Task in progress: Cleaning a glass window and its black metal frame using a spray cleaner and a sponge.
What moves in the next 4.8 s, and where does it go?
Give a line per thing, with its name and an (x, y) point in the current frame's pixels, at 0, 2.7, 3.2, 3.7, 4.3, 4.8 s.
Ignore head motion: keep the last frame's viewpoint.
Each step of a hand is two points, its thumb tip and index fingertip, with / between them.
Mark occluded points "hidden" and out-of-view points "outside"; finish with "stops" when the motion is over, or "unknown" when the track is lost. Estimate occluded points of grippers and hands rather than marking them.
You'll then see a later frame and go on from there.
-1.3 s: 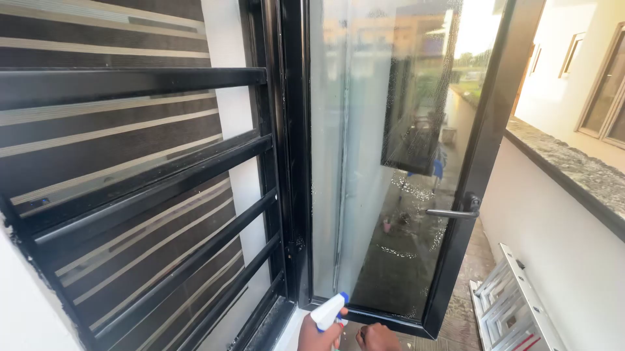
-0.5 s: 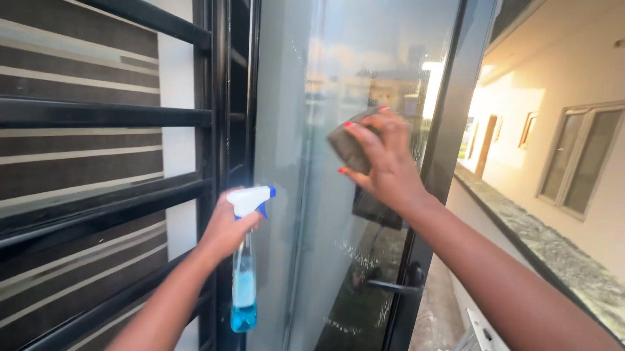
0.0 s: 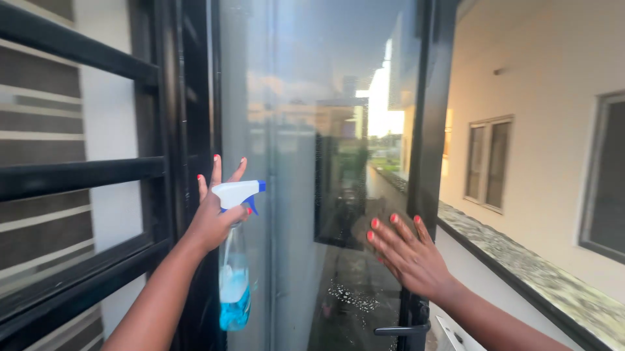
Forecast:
spray bottle of blue cleaner: (234, 257) (217, 234) (208, 243) (208, 243) (208, 249) (212, 251)
brown sponge: (383, 228) hidden (185, 94) outside (210, 74) outside
left hand: (246, 212)/(252, 172) (224, 225)/(249, 198) (215, 231)/(236, 213) (215, 230)/(236, 218) (218, 233)/(238, 217) (220, 237)/(240, 223)

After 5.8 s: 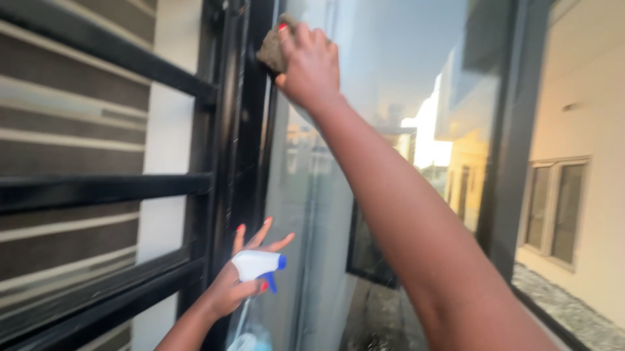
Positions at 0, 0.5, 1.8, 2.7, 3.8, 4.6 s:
spray bottle of blue cleaner: (248, 314) (241, 334) outside outside outside outside
brown sponge: (277, 47) (462, 94) (423, 190) (453, 229) (430, 333) (252, 183)
left hand: (259, 292)/(274, 279) (250, 291)/(275, 269) (246, 322)/(267, 294) (224, 349)/(248, 302) outside/(239, 307) outside/(212, 346)
right hand: (291, 77)/(301, 38) (486, 118)/(477, 88) (402, 216)/(440, 173) (452, 274)/(466, 225) outside/(433, 316) (267, 207)/(249, 168)

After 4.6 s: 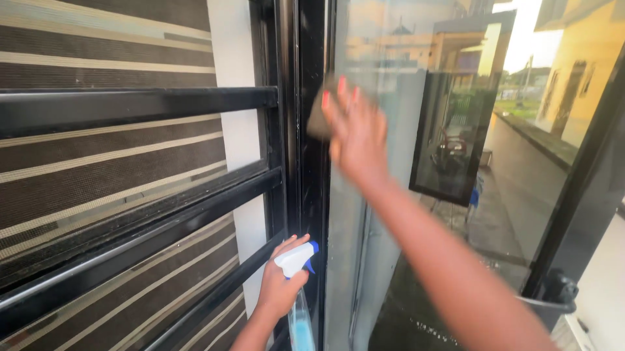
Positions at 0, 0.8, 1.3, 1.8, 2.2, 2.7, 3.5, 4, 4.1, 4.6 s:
spray bottle of blue cleaner: (299, 307) (316, 310) (310, 269) (301, 286) (296, 298) (304, 327) (305, 329) (328, 309) (327, 305) (324, 320)
brown sponge: (329, 110) (341, 260) (336, 174) (327, 211) (321, 231) (320, 287) (351, 332) (393, 173) (440, 163) (387, 201)
left hand: (302, 274)/(309, 244) (313, 273)/(315, 240) (309, 221)/(311, 211) (305, 246)/(303, 216) (302, 265)/(301, 238) (308, 304)/(307, 274) (310, 320)/(315, 285) (336, 295)/(341, 262) (337, 293)/(340, 261) (332, 304)/(336, 267)
right hand: (344, 132)/(326, 95) (357, 261)/(344, 233) (344, 208)/(335, 154) unknown

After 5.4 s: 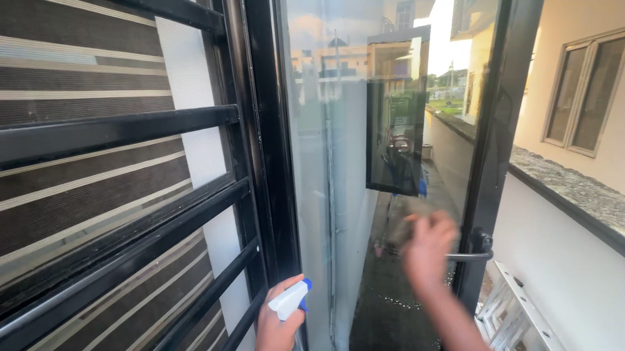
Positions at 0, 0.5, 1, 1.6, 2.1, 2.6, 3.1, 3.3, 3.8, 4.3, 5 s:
spray bottle of blue cleaner: (290, 327) (293, 333) (293, 326) (296, 322) (296, 320) (298, 325) (295, 330) (293, 335) (291, 335) (277, 343) outside
brown sponge: (410, 220) (422, 268) (370, 218) (396, 252) (438, 256) (430, 326) (398, 288) (380, 267) (359, 282) (339, 296) (308, 344)
left hand: (297, 313)/(299, 280) (301, 321)/(302, 287) (299, 319)/(303, 284) (304, 310)/(308, 278) (302, 313)/(306, 281) (305, 320)/(310, 294) (300, 320)/(308, 302) (303, 324)/(307, 301) (297, 323)/(301, 309) (282, 331)/(285, 316) outside/(277, 332)
right hand: (413, 245)/(411, 219) (422, 290)/(426, 266) (369, 243)/(366, 213) (394, 272)/(414, 254) (426, 280)/(442, 259) (426, 317)/(434, 306) (406, 331)/(431, 331) (365, 283)/(385, 270) unknown

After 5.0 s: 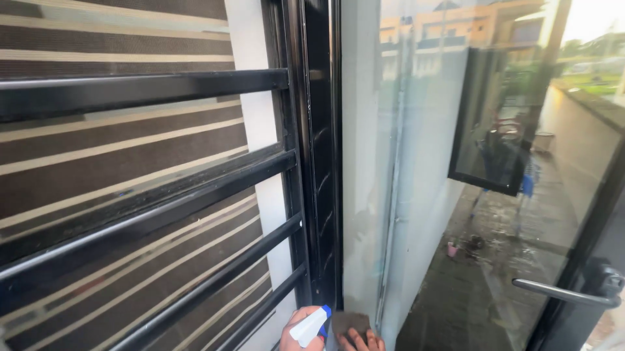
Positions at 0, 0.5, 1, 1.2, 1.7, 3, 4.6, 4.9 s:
spray bottle of blue cleaner: (309, 337) outside outside outside (130, 318) (117, 338) (119, 270) (126, 267)
brown sponge: (352, 329) (346, 310) (334, 271) (327, 246) outside outside outside outside
left hand: (313, 329)/(319, 310) outside/(304, 343) outside/(209, 338) (168, 317)/(161, 271) (135, 247)/(121, 250) (137, 261)/(110, 267) (132, 268)/(116, 259) (134, 265)/(126, 251)

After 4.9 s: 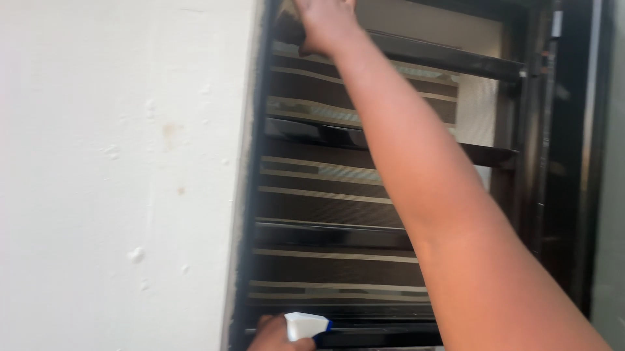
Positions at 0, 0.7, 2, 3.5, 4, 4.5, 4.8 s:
spray bottle of blue cleaner: (303, 338) (297, 327) (309, 187) (300, 193) (304, 178) (314, 181) (315, 198)
brown sponge: (370, 33) (512, 51) (333, 25) (517, 78) (515, 126) (455, 129) (358, 109)
left hand: (308, 340)/(307, 324) (305, 332)/(297, 314) (336, 107)/(328, 120) (337, 124)/(331, 132) (343, 120)/(332, 123) (348, 113)/(343, 122) (338, 119)/(331, 127)

